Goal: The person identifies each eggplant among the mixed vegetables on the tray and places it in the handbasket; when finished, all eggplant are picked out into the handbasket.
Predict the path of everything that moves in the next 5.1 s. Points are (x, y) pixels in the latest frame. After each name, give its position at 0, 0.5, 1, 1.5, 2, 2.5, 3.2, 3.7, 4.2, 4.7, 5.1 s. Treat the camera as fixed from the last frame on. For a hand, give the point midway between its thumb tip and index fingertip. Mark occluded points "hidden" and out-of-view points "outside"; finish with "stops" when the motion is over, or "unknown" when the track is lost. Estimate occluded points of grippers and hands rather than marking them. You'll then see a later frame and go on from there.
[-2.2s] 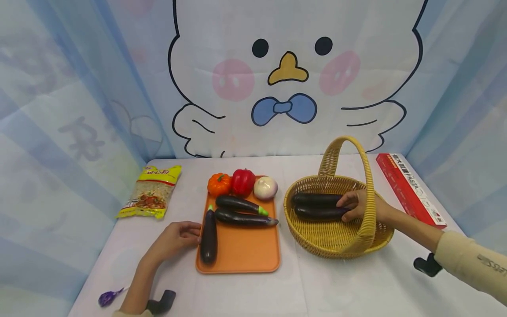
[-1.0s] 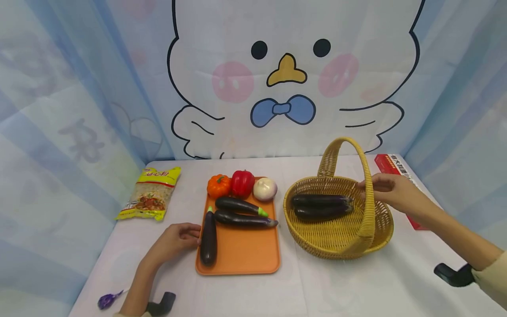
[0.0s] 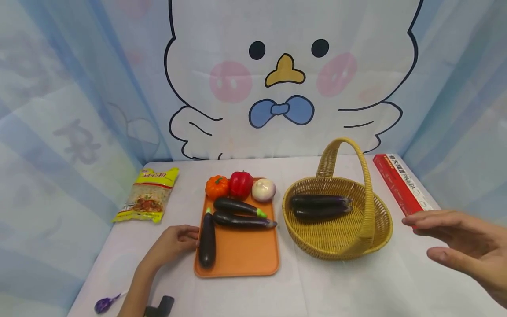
right hand: (417, 234) (356, 256) (286, 237) (258, 230) (249, 228) (249, 225) (252, 223) stops

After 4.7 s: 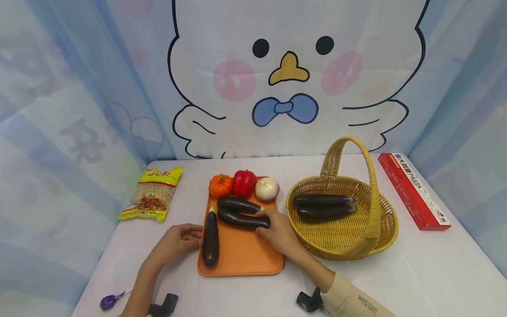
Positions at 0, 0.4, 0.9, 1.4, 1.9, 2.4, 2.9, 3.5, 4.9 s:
long dark eggplant with purple stem: (246, 220) (247, 220) (244, 218) (239, 219) (238, 221) (244, 222) (272, 216) (327, 197) hidden
right hand: (258, 221) (258, 220) (255, 219) (252, 219) (253, 221) (261, 222) (289, 218) (347, 199) unknown

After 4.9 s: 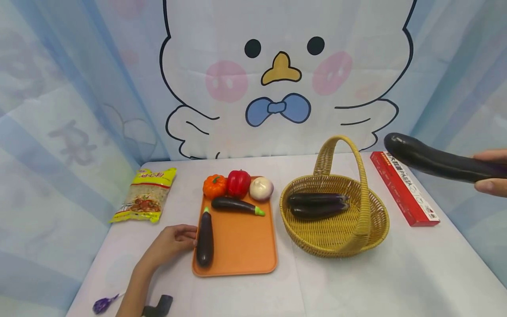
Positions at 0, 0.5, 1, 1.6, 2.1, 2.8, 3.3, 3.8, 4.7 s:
long dark eggplant with purple stem: hidden hidden (434, 176) (388, 185) (348, 186) (325, 188) (319, 194) (318, 196) (317, 200)

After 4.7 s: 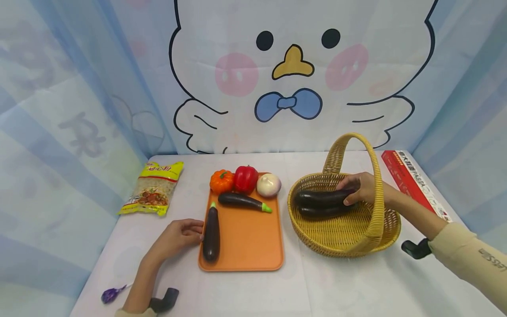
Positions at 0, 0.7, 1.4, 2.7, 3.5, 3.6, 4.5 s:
right hand: (340, 195) (339, 198) (341, 195) (407, 212) (286, 228) (277, 226) (258, 208)

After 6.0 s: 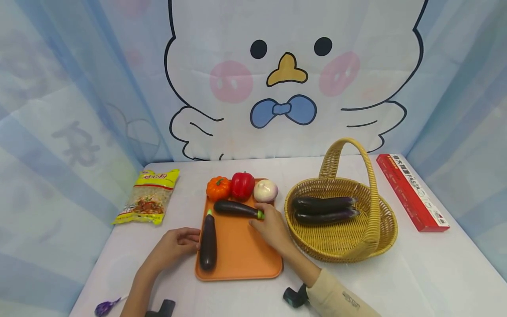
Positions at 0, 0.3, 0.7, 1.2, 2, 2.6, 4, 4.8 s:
dark eggplant with green stem: (239, 209) (239, 208) (238, 208) (238, 209) (234, 207) (230, 203) (310, 182) (400, 159)
right hand: (254, 211) (253, 210) (253, 209) (252, 210) (249, 209) (249, 205) (338, 187) (434, 167)

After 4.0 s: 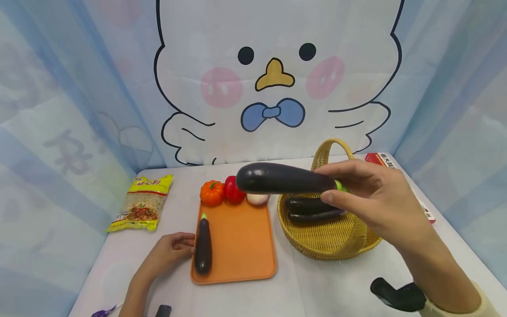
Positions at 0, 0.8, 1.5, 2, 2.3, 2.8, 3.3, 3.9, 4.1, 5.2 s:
dark eggplant with green stem: (288, 180) (375, 157) (435, 155) (434, 160) (408, 166) (364, 171) (331, 172) (316, 181) (314, 183) (312, 189)
right hand: (322, 184) (411, 163) (463, 164) (462, 167) (432, 172) (385, 174) (352, 173) (332, 179) (330, 180) (327, 188)

